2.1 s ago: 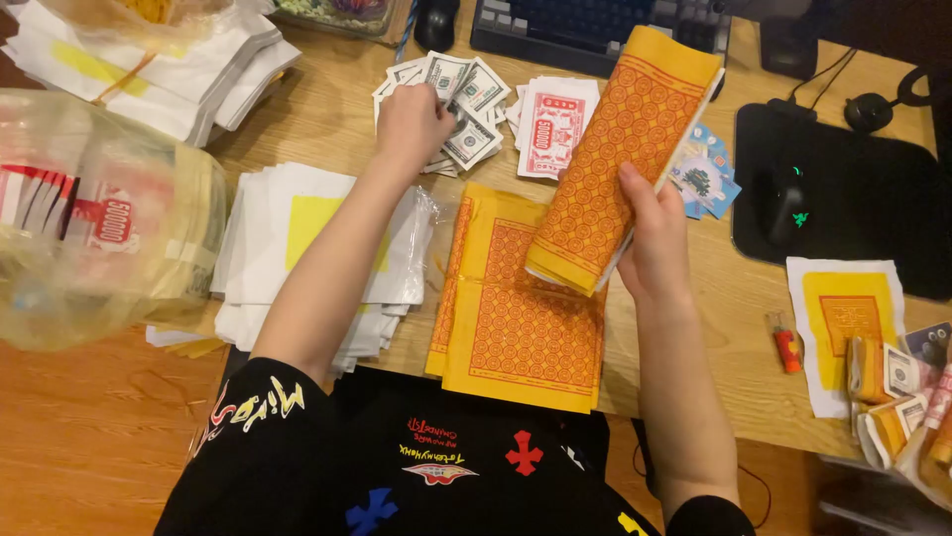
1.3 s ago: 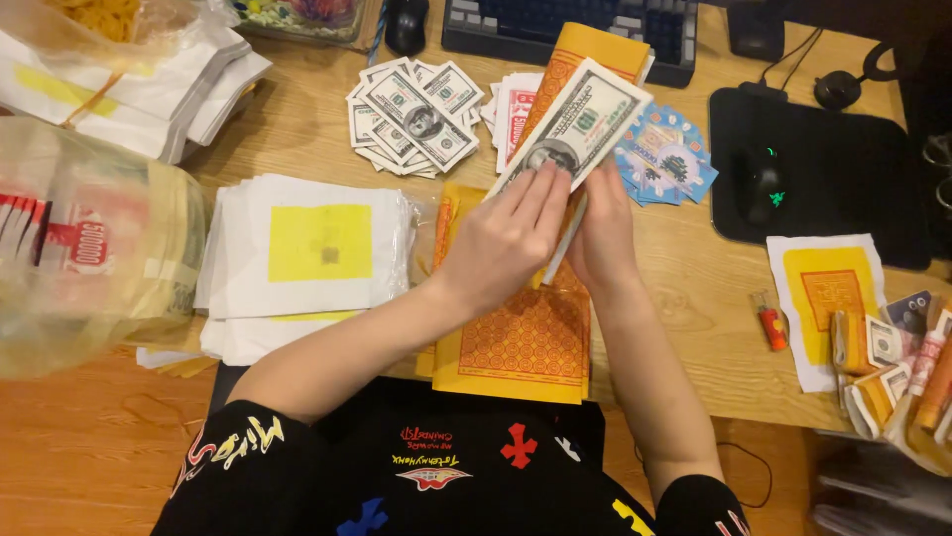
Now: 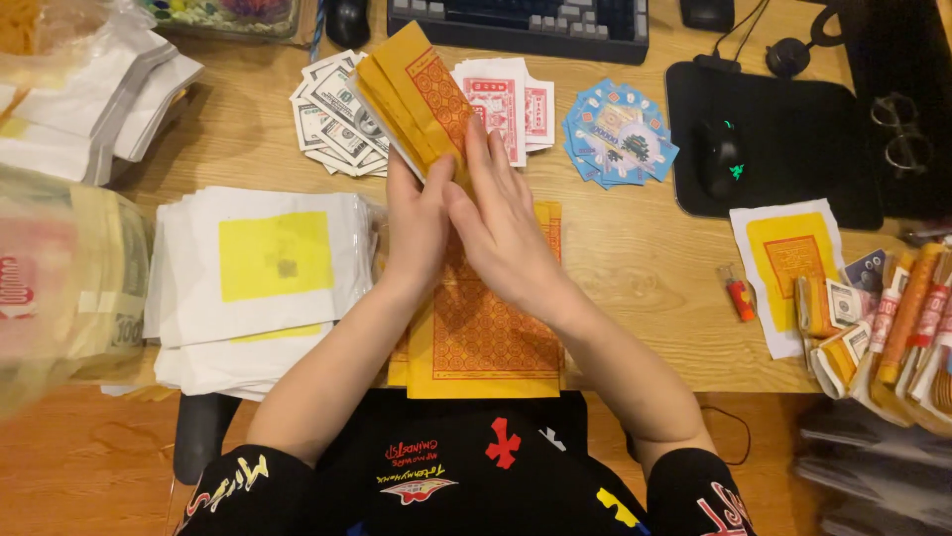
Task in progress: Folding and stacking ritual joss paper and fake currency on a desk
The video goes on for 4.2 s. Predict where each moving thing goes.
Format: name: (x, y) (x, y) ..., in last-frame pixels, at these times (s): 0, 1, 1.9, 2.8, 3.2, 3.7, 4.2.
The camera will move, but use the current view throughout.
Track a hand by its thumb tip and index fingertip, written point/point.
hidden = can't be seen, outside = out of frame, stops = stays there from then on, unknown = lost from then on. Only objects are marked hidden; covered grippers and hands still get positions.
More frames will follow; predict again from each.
folded orange joss paper bundle: (428, 134) (450, 194) (447, 251) (478, 146) (435, 175) (368, 192) (356, 190)
fake hundred-dollar bill: hidden hidden hidden (452, 168) (442, 225) (375, 204) (360, 204)
blue fake banknote: (622, 137) (613, 127) (467, 241) hidden hidden hidden hidden
left hand: (448, 154)/(422, 114) (425, 183)/(428, 167) (457, 241)/(458, 225) (474, 248)/(447, 169) (441, 235)/(422, 188) (372, 208)/(360, 178) (356, 207)/(345, 178)
right hand: (452, 193)/(470, 123) (635, 131)/(634, 127) (492, 263)/(456, 255) (460, 237)/(480, 170) (455, 212)/(450, 169) (512, 94)/(537, 81) (504, 101)/(523, 66)

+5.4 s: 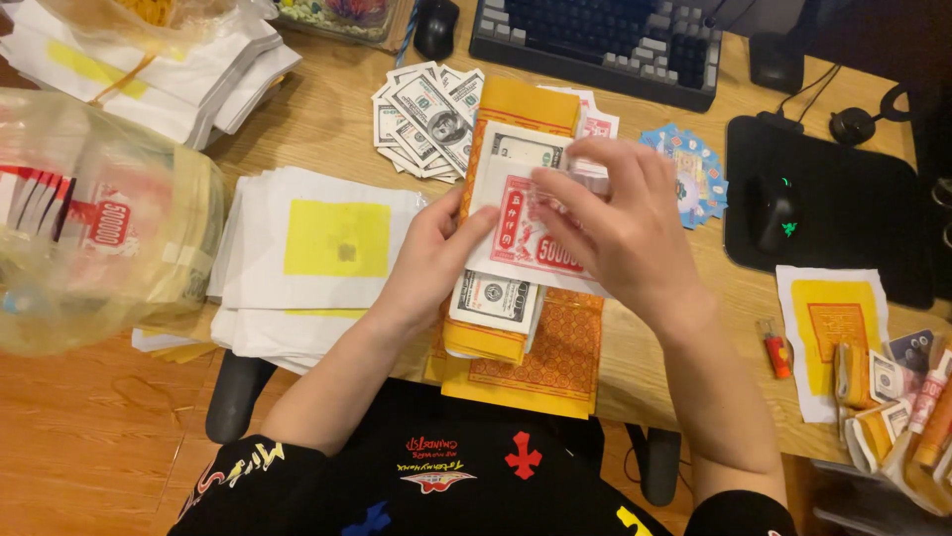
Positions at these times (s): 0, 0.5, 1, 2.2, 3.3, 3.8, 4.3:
folded orange joss paper bundle: (510, 220) (536, 274) (555, 256) (581, 317) (624, 259) (660, 266) (652, 265)
fake hundred-dollar bill: (506, 226) (506, 274) (549, 266) (570, 306) hidden hidden hidden
blue fake banknote: hidden hidden hidden hidden (638, 254) (684, 254) (671, 256)
red and white 500000 note: (543, 231) (530, 274) (566, 270) (562, 355) (584, 282) (642, 276) (634, 273)
left hand: (495, 210)/(505, 189) (518, 246)/(541, 249) (532, 267)/(539, 225) (565, 302)/(581, 262) (540, 229)/(530, 209) outside outside
right hand: (537, 202)/(546, 173) (525, 395)/(533, 294) (598, 307)/(628, 264) (558, 300)/(554, 227) (645, 241)/(631, 231) (702, 253)/(689, 239) (691, 249)/(682, 230)

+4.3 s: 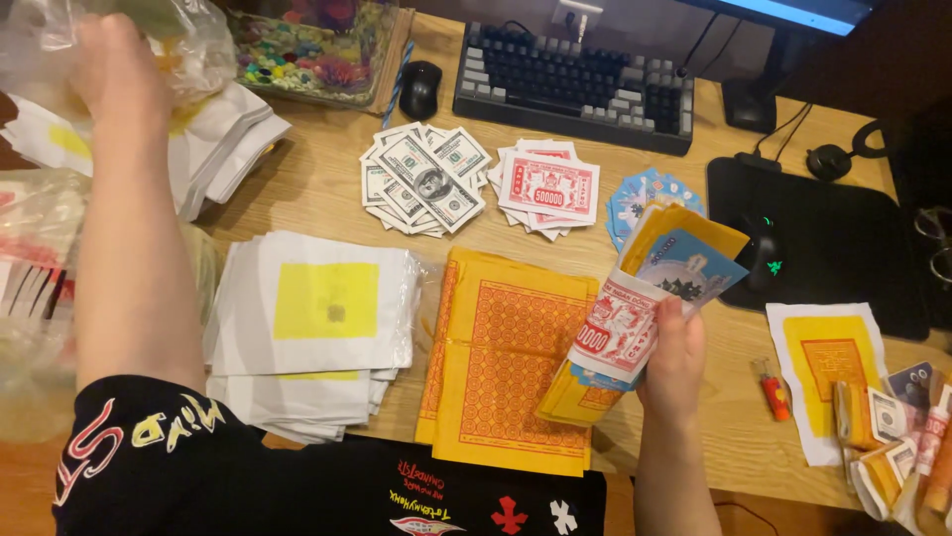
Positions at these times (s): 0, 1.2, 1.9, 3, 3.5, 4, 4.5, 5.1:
folded orange joss paper bundle: (637, 316) (609, 323) (607, 323) (611, 319) (538, 334) (513, 336) (513, 321) (556, 315)
blue fake banknote: (654, 307) (623, 310) (624, 312) (614, 332) (590, 348) (567, 363) (565, 351) (561, 336)
red and white 500000 note: (619, 325) (596, 330) (597, 330) (584, 345) hidden hidden hidden (520, 340)
yellow rubber band: hidden (503, 242) (501, 288) (590, 310) hidden hidden hidden hidden
left hand: (126, 62)/(131, 50) (510, 249)/(519, 238) (491, 299)/(544, 275) (592, 324)/(589, 244) (568, 351)/(588, 299) (539, 350)/(538, 330) (520, 318)/(505, 314) (511, 313)/(522, 297)
right hand: (672, 300)/(664, 280) (642, 301)/(631, 287) (642, 298)/(629, 285) (656, 342)/(753, 312) (599, 356)/(571, 334) (609, 489)/(652, 496) (665, 395)/(681, 406) (630, 375)/(635, 366)

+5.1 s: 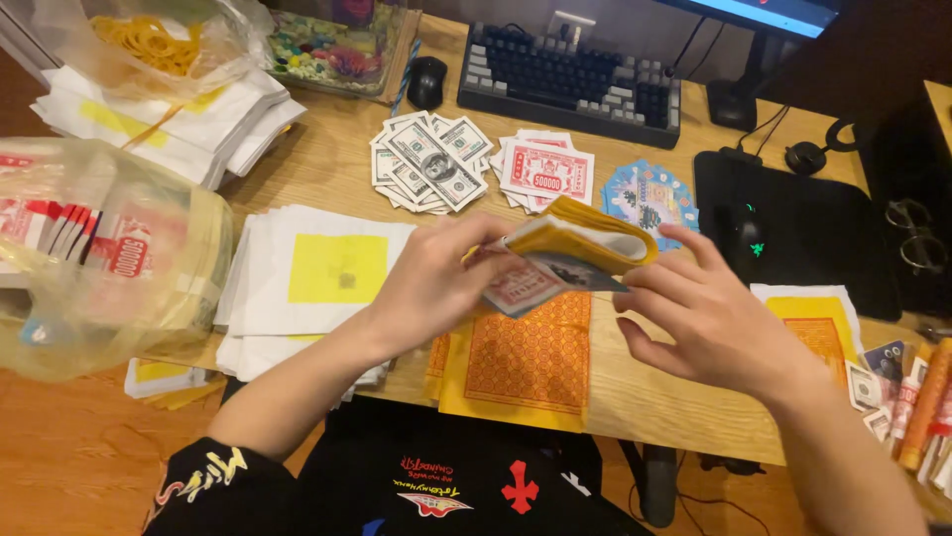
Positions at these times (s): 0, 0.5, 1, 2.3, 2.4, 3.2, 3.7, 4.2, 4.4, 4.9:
folded orange joss paper bundle: (553, 261) (598, 257) (607, 209) (614, 266) (591, 240) (517, 271) outside outside outside hidden
blue fake banknote: (558, 280) (605, 267) (624, 207) (625, 263) (596, 231) (508, 274) outside outside outside hidden
red and white 500000 note: (521, 284) (569, 281) (590, 226) (588, 274) (575, 247) (523, 291) outside outside outside hidden
left hand: (513, 259)/(523, 242) (576, 264)/(575, 214) (552, 247)/(545, 195) (569, 328)/(562, 316) (569, 300)/(558, 294) (511, 295)/(500, 302) (450, 288)/(460, 278) (433, 286)/(444, 283) (427, 286)/(436, 286) (415, 288)/(426, 287)
right hand: (620, 317)/(624, 307) (606, 273)/(627, 238) (610, 213)/(604, 214) (673, 240)/(636, 225) (637, 269)/(604, 219) (602, 343)/(589, 323) outside outside outside outside

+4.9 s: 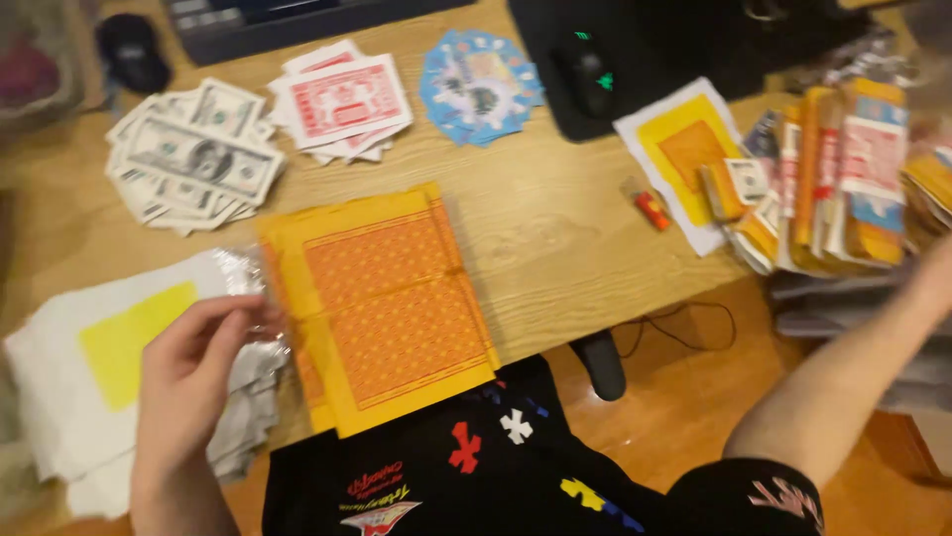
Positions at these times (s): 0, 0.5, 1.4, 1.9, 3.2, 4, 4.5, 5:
batch of orange patterned joss sheets: (387, 310) (397, 288) (422, 409) (361, 234) (349, 242) stops
left hand: (245, 314)/(262, 305) (420, 411)/(421, 355) (393, 521)/(411, 473) (416, 307)/(340, 216) (394, 275)/(332, 191) (380, 266)/(329, 193) (376, 269)/(331, 196) (379, 270)/(336, 197)
right hand: (944, 203)/(918, 184) (475, 303)/(460, 284) (504, 378)/(471, 364) (435, 286)/(440, 228) (377, 299)/(387, 197) (382, 302)/(389, 208) (392, 285)/(392, 207) (419, 272)/(419, 193)

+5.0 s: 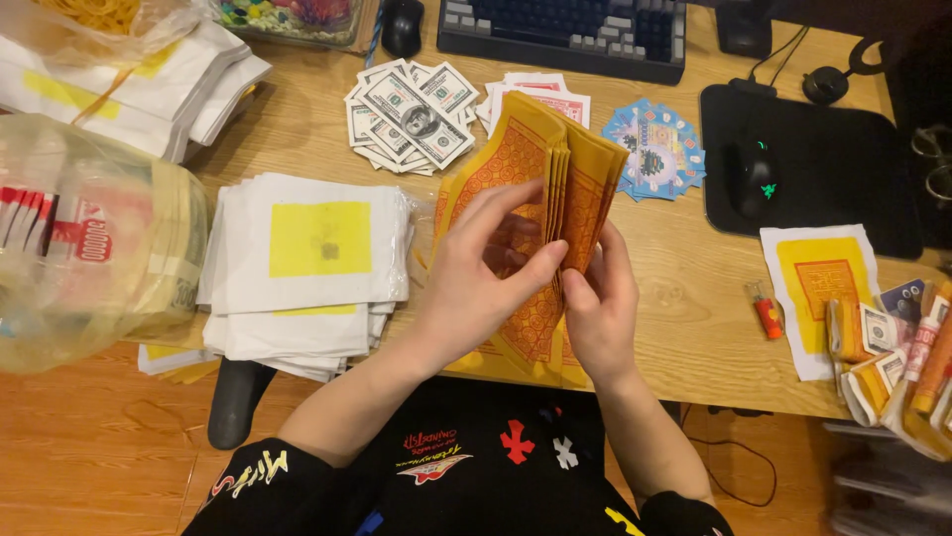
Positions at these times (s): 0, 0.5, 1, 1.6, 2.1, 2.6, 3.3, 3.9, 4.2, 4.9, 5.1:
batch of orange patterned joss sheets: (515, 223) (515, 223) (503, 216) (497, 216) (497, 211) (508, 196) (422, 221) (562, 245) (643, 303) (675, 288) (670, 286)
batch of orange patterned joss sheets: (592, 208) (593, 210) (568, 208) (574, 207) (573, 212) (588, 209) (696, 281) (739, 261) stops
left hand: (564, 248)/(545, 183) (566, 256)/(543, 186) (564, 251)/(530, 182) (559, 245)/(530, 181) (550, 247)/(539, 202) (553, 244)/(557, 211) (371, 216)/(365, 174) (527, 265)/(524, 221) (688, 367)/(729, 369) (560, 335)/(591, 299) (555, 334)/(587, 299)
right hand: (567, 269)/(585, 207) (559, 271)/(579, 207) (537, 284)/(563, 225) (569, 267)/(572, 214) (547, 270)/(570, 217) (556, 268)/(581, 221) (734, 280)/(737, 256) (778, 265)/(757, 249) (696, 313)/(705, 280) (737, 265)/(749, 248) (735, 263)/(750, 243)

